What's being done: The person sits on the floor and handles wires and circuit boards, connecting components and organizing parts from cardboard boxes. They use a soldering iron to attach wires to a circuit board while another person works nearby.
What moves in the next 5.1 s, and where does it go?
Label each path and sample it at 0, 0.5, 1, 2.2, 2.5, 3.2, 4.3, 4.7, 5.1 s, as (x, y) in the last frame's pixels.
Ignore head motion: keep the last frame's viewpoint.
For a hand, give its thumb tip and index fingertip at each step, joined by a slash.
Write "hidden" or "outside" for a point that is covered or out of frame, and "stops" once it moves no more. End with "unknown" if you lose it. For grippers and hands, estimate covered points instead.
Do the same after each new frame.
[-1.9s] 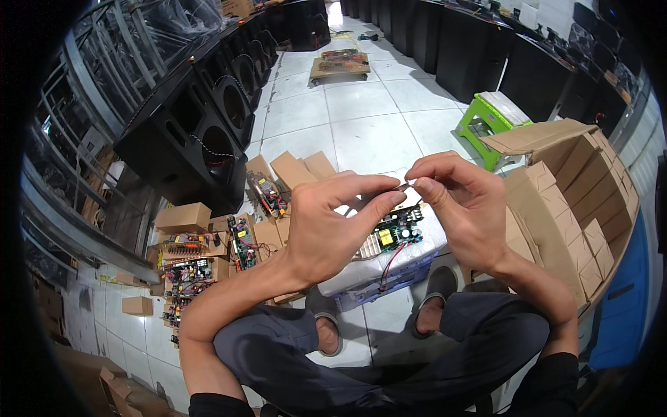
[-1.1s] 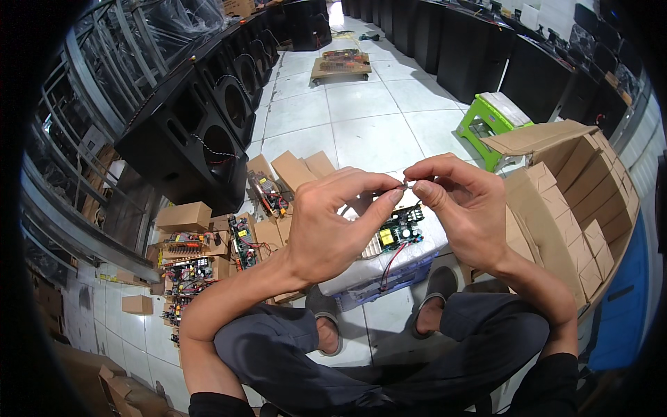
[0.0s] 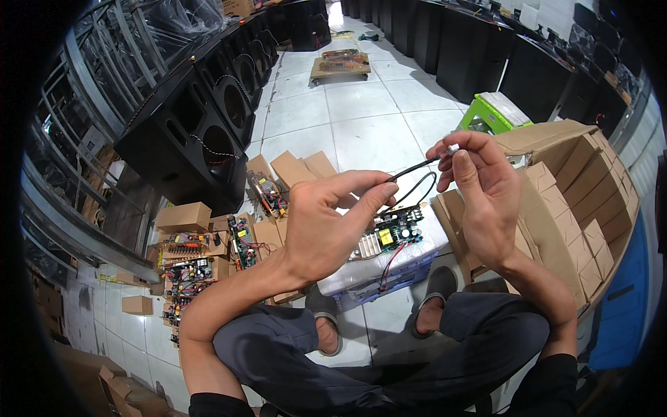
left hand: (386, 192)/(389, 182) (385, 192)/(389, 184) (384, 190)/(387, 183) (376, 181)/(379, 180) (379, 183)/(379, 182) (383, 185)/(382, 182) (381, 185)/(380, 181) (383, 189)/(384, 185) (386, 194)/(383, 186)
right hand: (451, 153)/(441, 139) (432, 170)/(427, 163) (444, 152)/(437, 133) (449, 147)/(434, 145) (447, 150)/(436, 150) (455, 144)/(437, 154) (449, 145)/(427, 149) stops

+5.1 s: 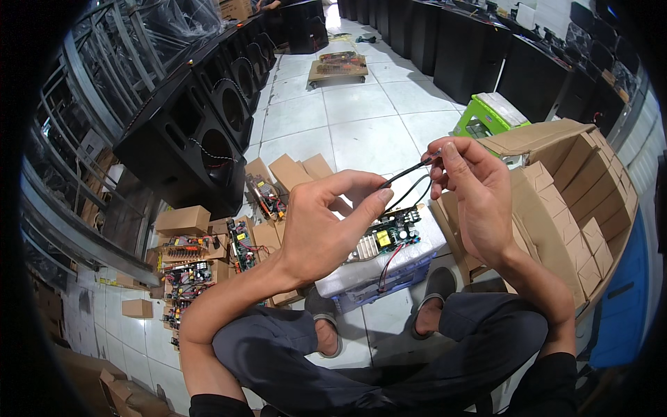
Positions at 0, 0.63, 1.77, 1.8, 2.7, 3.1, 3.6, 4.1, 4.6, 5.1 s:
black cable with white connector: (395, 178) (398, 177) (402, 195) (402, 195) (404, 194) (368, 155) (351, 148) (341, 144) (352, 148) (355, 163)
left hand: (383, 196)/(381, 188) (384, 197)/(382, 190) (388, 215)/(387, 203) (389, 216)/(388, 204) (392, 215)/(390, 201) (369, 178)/(369, 170) (352, 160)/(359, 159) (346, 154)/(354, 157) (360, 157)/(374, 164) (372, 173)/(373, 170)
right hand: (445, 147)/(427, 150) (456, 143)/(436, 142) (451, 149)/(429, 158) (451, 149)/(430, 158) (462, 138)/(440, 148) (468, 136)/(444, 136) (392, 209)/(385, 193) (397, 203)/(393, 186) (382, 208)/(382, 190) (396, 188)/(401, 184)

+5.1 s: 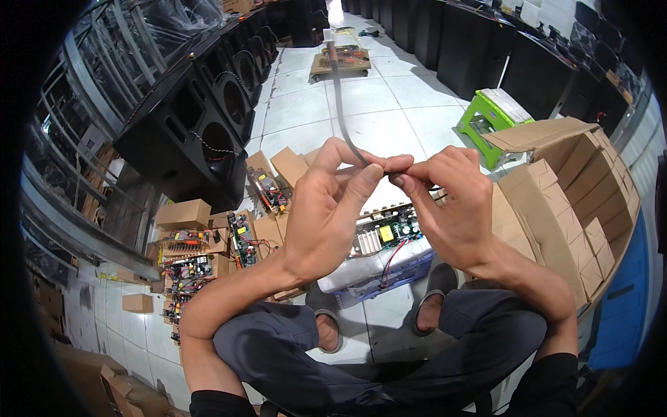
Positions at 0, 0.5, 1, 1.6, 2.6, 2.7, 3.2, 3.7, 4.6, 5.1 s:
black cable with white connector: (360, 156) (361, 149) (369, 152) (369, 152) (403, 168) (403, 171) (413, 183) (407, 186) (404, 180) (399, 171)
left hand: (378, 168)/(378, 164) (369, 167)/(373, 164) (374, 172)/(379, 168) (373, 171)/(378, 169) (383, 194)/(387, 180) (382, 195)/(385, 179) (402, 206)/(404, 194) (392, 208)/(394, 195) (390, 198)/(392, 189) (385, 186)/(386, 186)
right hand: (401, 183)/(406, 179) (404, 188)/(406, 171) (406, 188)/(407, 171) (409, 186)/(409, 169) (491, 126)/(456, 116) (488, 123)/(455, 118) (462, 142)/(430, 140) (436, 158)/(427, 140) (446, 147)/(437, 121) (439, 155)/(430, 134)

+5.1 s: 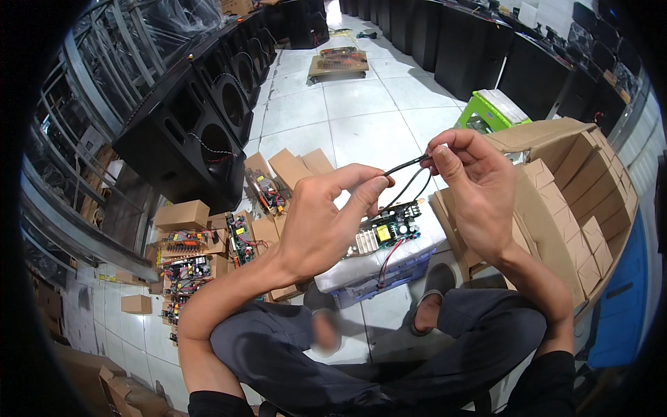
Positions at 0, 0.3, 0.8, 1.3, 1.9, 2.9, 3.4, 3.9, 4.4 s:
green amplifier circuit board: (372, 234) (372, 234) (372, 234) (372, 234) (372, 234) (372, 234) (375, 235) (345, 175) (205, 194)
black cable with white connector: (394, 170) (387, 163) (388, 166) (388, 168) (367, 176) (382, 180) (387, 183) (314, 138) (167, 178)
left hand: (380, 185)/(382, 186) (373, 176)/(377, 190) (373, 179)/(380, 191) (374, 181)/(381, 191) (358, 187)/(351, 184) (375, 219)/(353, 215) (384, 212)/(374, 212) (335, 141)/(327, 149) (175, 167)/(184, 171)
right hand: (433, 154)/(424, 134) (436, 148)/(424, 133) (438, 141)/(420, 146) (442, 140)/(418, 137) (461, 129)/(435, 123) (462, 133)/(441, 122) (460, 135)/(438, 125) (469, 134)/(448, 120) (425, 149)/(409, 145)

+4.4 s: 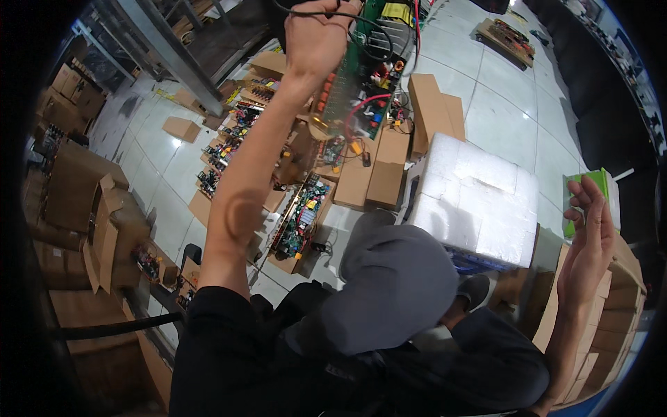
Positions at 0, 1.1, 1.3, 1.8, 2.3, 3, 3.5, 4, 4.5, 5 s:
green amplifier circuit board: (367, 57) (338, 145) (348, 152) (383, 168) (376, 175) (361, 160) (367, 155) stops
black cable with white connector: (333, 14) (256, 164) (292, 148) (362, 140) (357, 140) hidden hidden hidden hidden hidden
left hand: (353, 9)/(359, 21) (311, 130)/(305, 130) (331, 133)/(330, 130) (375, 151)/(370, 156) (368, 161)/(365, 161) (357, 129)/(355, 142) (353, 142)/(347, 137) (353, 154)/(353, 159) (410, 142)/(410, 134) (371, 132)/(370, 126)
right hand: (598, 199)/(581, 180) (572, 194)/(559, 180) (570, 188)/(555, 176) (555, 186)/(540, 179) (547, 184)/(533, 176) (546, 182)/(530, 177) (534, 183)/(518, 176) (552, 177)/(539, 192) (610, 350)/(608, 362) (602, 357)/(615, 356)

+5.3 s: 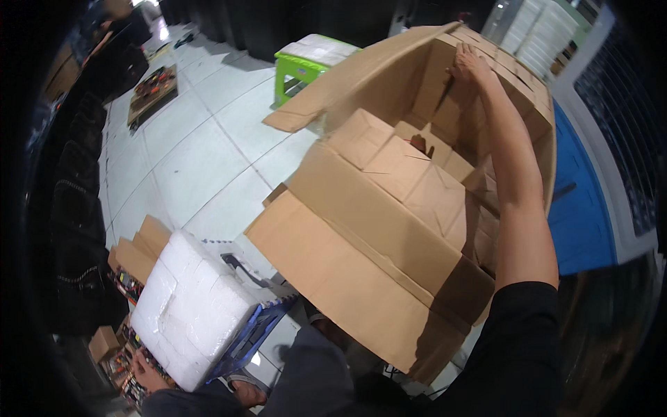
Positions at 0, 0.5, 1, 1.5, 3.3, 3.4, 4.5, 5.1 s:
long brown cardboard box: (435, 83) (430, 74) (428, 106) (418, 112) (95, 333) (96, 328) (116, 318) (120, 321)
left hand: (137, 352)/(140, 348) (141, 360)/(146, 358) (154, 343)/(159, 341) (157, 351)/(162, 349) (112, 371)/(72, 269) (109, 368)/(74, 272) (132, 350)/(84, 315) (131, 349)/(87, 315)
right hand: (453, 70)/(460, 46) (431, 49)/(450, 37) (427, 153)/(403, 128) (463, 185)/(452, 151) unknown

